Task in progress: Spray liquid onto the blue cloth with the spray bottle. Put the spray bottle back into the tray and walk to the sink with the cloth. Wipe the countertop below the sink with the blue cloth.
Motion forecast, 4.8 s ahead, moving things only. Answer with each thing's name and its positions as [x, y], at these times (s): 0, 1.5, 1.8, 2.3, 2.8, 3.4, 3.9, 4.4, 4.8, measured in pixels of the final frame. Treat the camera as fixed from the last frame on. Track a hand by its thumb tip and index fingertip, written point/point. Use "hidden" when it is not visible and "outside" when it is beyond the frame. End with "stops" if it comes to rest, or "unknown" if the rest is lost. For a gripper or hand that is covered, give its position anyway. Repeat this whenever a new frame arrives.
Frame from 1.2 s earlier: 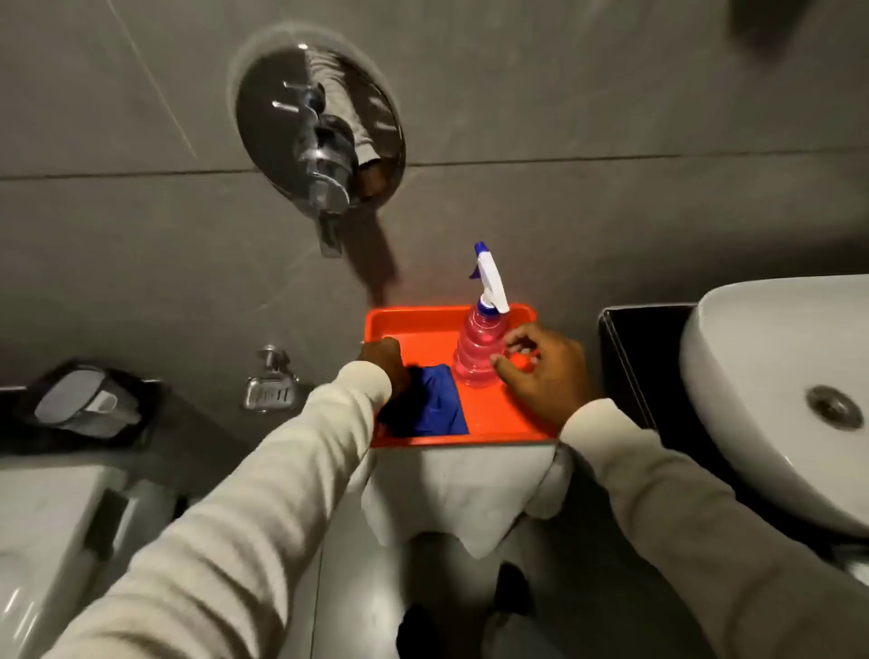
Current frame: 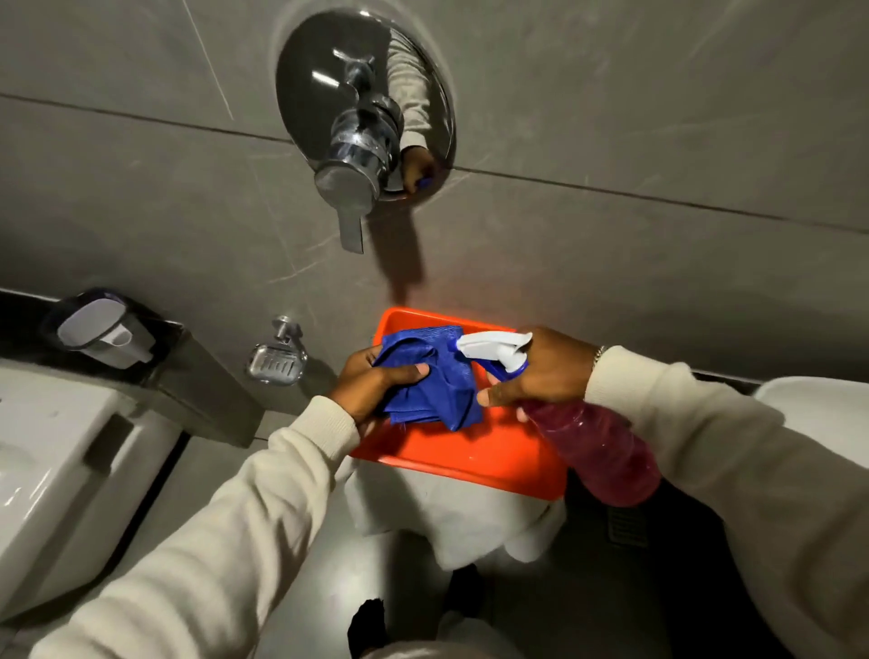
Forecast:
blue cloth: [429, 376] [413, 398] [417, 417] [577, 579] outside outside outside outside outside
pink spray bottle: [570, 424] [509, 343] [500, 342] [471, 345] stops
left hand: [426, 378]/[426, 358] [404, 399]/[410, 377] [407, 415]/[418, 392] [579, 584]/[600, 559] outside outside outside outside outside
right hand: [480, 401]/[452, 346] [499, 313]/[500, 281] [479, 306]/[494, 287] [600, 564]/[587, 537] outside outside outside outside outside

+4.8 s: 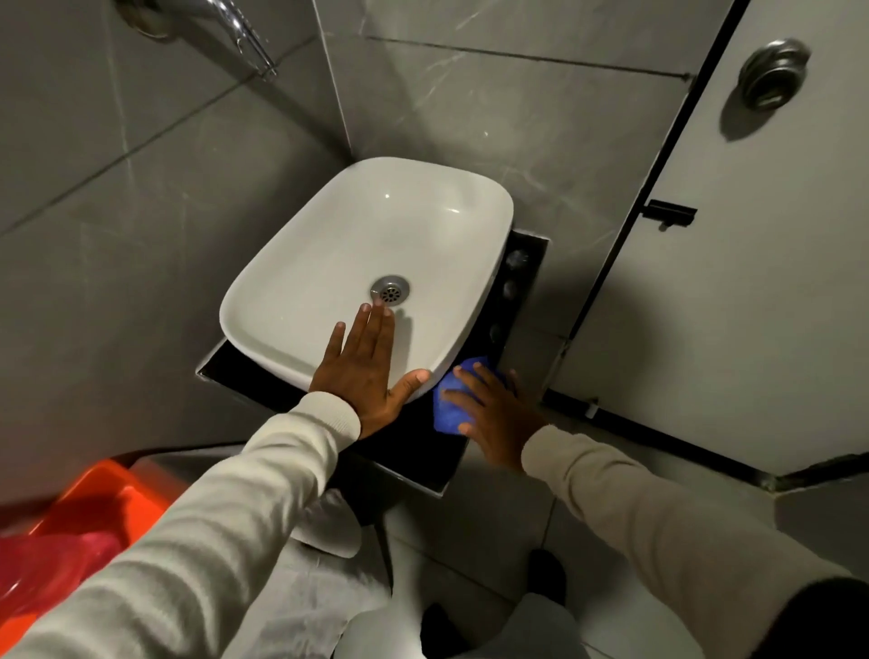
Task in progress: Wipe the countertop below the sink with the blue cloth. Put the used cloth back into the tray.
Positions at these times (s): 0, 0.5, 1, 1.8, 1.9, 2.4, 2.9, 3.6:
blue cloth: [464, 397] [501, 338] [522, 275] [523, 250] [526, 246] [521, 265] [459, 406] [290, 587]
left hand: [421, 372]/[385, 309] [487, 325]/[440, 268] [507, 290]/[448, 244] [522, 269]/[466, 229] [514, 264]/[461, 227] [477, 300]/[411, 269] [388, 372]/[327, 340] [268, 586]/[268, 563]
right hand: [459, 424]/[447, 386] [495, 362]/[480, 330] [520, 300]/[505, 274] [517, 267]/[509, 246] [511, 264]/[507, 246] [505, 287]/[505, 261] [435, 445]/[440, 396] [286, 583]/[290, 532]

